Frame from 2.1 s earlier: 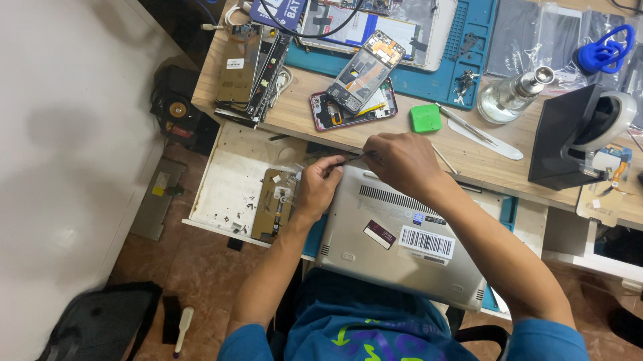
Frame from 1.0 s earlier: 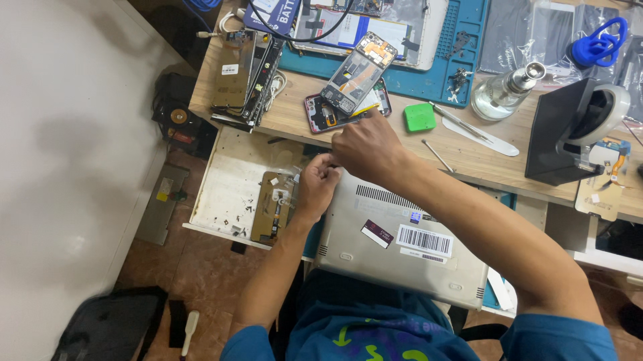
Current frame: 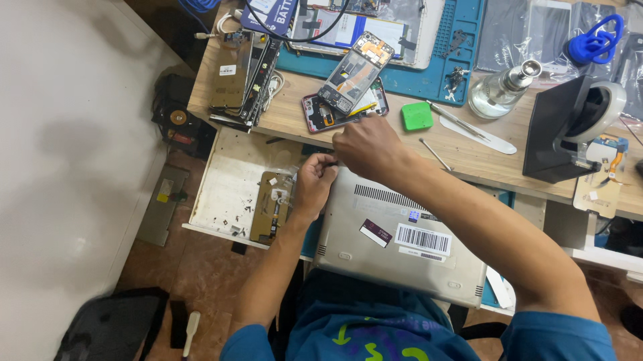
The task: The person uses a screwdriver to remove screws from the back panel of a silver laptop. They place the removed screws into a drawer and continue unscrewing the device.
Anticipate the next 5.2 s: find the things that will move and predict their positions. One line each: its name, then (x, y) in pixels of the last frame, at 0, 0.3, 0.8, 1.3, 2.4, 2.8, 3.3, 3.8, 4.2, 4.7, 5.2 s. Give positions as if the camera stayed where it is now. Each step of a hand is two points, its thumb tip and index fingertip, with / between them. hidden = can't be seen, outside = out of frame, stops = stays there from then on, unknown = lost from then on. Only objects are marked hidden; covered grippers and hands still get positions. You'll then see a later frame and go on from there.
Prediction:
slim metal precision screwdriver: hidden hidden hidden (396, 153) (482, 244) (475, 246) (467, 243) (466, 244) (465, 243) (450, 223) (466, 203)
left hand: (335, 167)/(336, 158) (336, 167)/(336, 159) (336, 168)/(336, 161) (336, 172)/(336, 159) (347, 174)/(344, 158) (241, 174)/(242, 175) (244, 205)/(249, 198) (251, 203)/(254, 199) (250, 194)/(249, 192) (400, 209)/(386, 191) (421, 189)/(414, 171)
right hand: (351, 154)/(352, 151) (346, 155)/(352, 149) (348, 155)/(346, 145) (399, 157)/(400, 151) (486, 252)/(493, 244) (483, 250)/(487, 243) (476, 249)/(481, 243) (473, 249)/(478, 244) (475, 250)/(480, 243) (461, 233)/(467, 226) (473, 208)/(478, 202)

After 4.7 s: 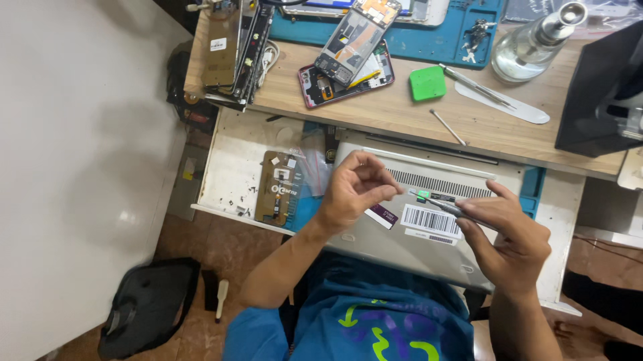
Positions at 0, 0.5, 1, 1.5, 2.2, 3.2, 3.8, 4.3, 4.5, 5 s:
slim metal precision screwdriver: (448, 208) (467, 185) (468, 179) (468, 177) (465, 175) (470, 161) (444, 158) (426, 151) hidden hidden
left hand: (394, 192)/(379, 171) (419, 168)/(413, 149) (431, 170)/(423, 152) (428, 166)/(419, 150) (412, 149)/(423, 150) (415, 179)/(419, 157) stops
right hand: (461, 219)/(467, 211) (475, 191)/(481, 184) (473, 185)/(477, 177) (474, 184)/(475, 179) (477, 180)/(479, 171) (468, 162)/(467, 154) (450, 160)/(455, 160) (440, 150)/(446, 146) (441, 152)/(445, 143) (436, 155)/(445, 144)

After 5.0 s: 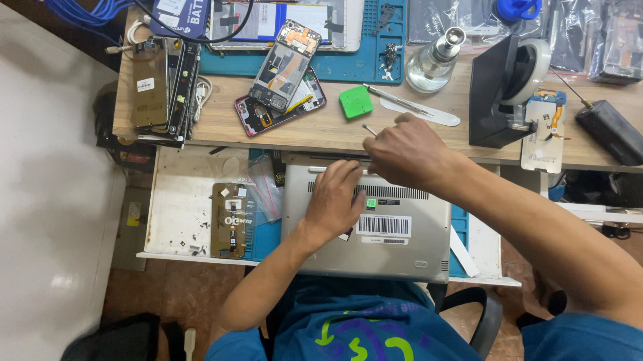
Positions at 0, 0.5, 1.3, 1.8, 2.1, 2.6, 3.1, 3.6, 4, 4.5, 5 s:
slim metal precision screwdriver: hidden hidden (372, 165) (371, 162) (375, 161) (357, 179) (361, 184) (326, 211) (331, 212) (334, 200) (373, 188)
left hand: (362, 192)/(362, 170) (361, 195)/(360, 172) (160, 238)/(163, 225) (184, 243)/(190, 233) (176, 246)/(177, 238) (179, 245)/(179, 245) (173, 239)/(183, 234) (185, 241)/(186, 238) (193, 237)/(188, 236) (247, 205)/(253, 206) (355, 183)/(361, 182)
right hand: (375, 165)/(381, 154) (377, 164)/(374, 153) (373, 165)/(394, 157) (372, 162)/(381, 158) (383, 162)/(392, 159) (359, 185)/(362, 182) (365, 193)/(366, 188) (331, 216)/(333, 216) (336, 215)/(338, 216) (338, 209)/(339, 205) (359, 190)/(359, 180)

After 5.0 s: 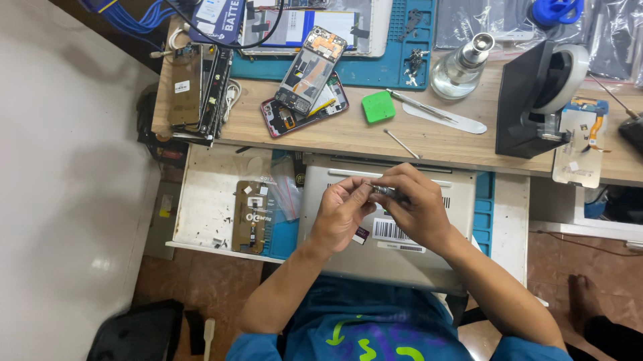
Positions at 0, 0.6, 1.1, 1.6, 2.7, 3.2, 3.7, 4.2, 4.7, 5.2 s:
slim metal precision screwdriver: (388, 192) (422, 191) (427, 183) (423, 187) (487, 189) (493, 180) (496, 190) (493, 197) (485, 202) (483, 191)
left hand: (370, 186)/(377, 185) (387, 197)/(382, 187) (393, 185)/(389, 173) (397, 188)/(381, 171) (431, 203)/(435, 189) (454, 201)/(465, 184) (475, 188)/(473, 191) (474, 185)/(472, 193) (474, 182)/(476, 189) (456, 182)/(464, 178)
right hand: (373, 193)/(373, 183) (403, 198)/(403, 190) (411, 188)/(412, 184) (407, 188)/(408, 188) (470, 195)/(473, 191) (476, 186)/(480, 181) (478, 194)/(487, 189) (489, 191)/(488, 186) (481, 190)/(485, 187) (488, 184)/(489, 181)

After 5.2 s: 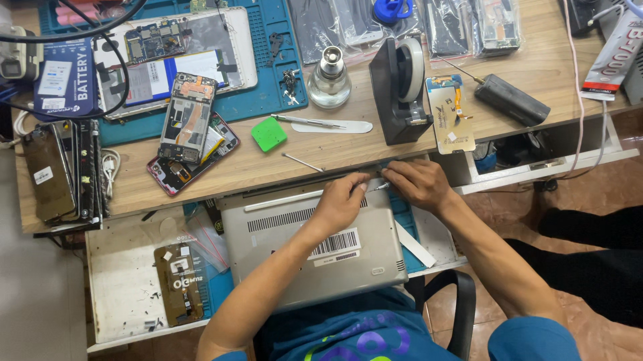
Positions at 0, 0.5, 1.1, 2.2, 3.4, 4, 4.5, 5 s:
slim metal precision screwdriver: (384, 186) (380, 186) (391, 193) (412, 173) (403, 173) stops
right hand: (385, 178)/(386, 175) (383, 178)/(380, 173) (393, 188)/(382, 177) (421, 180)/(417, 170) (402, 174)/(402, 171) (401, 174)/(402, 171) (401, 176)/(404, 176) (401, 176)/(405, 178)

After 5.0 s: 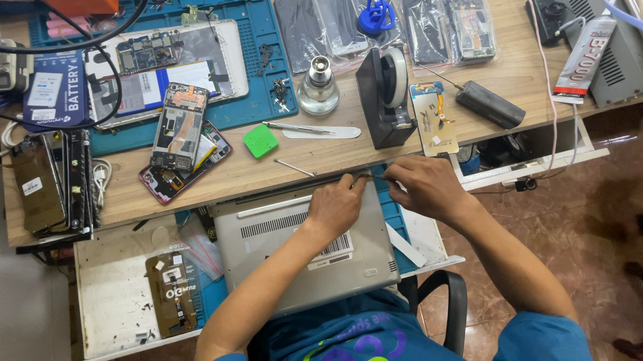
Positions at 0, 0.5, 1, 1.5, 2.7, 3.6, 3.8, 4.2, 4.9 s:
slim metal precision screwdriver: (387, 176) (370, 170) (370, 171) (372, 171) (372, 171) (417, 177) (402, 184) (359, 205) (351, 212)
left hand: (355, 193)/(364, 181) (353, 195)/(363, 181) (353, 194)/(363, 180) (353, 194)/(360, 182) (354, 195)/(360, 184) (355, 192)/(365, 181) (353, 198)/(360, 186) (132, 284)/(137, 271) (140, 314)/(134, 311)
right hand: (390, 179)/(393, 180) (376, 161)/(390, 164) (380, 162)/(389, 161) (380, 170)/(382, 163) (380, 166)/(386, 164) (411, 179)/(409, 170) (400, 185)/(401, 175) (370, 207)/(371, 198) (358, 213)/(357, 205)

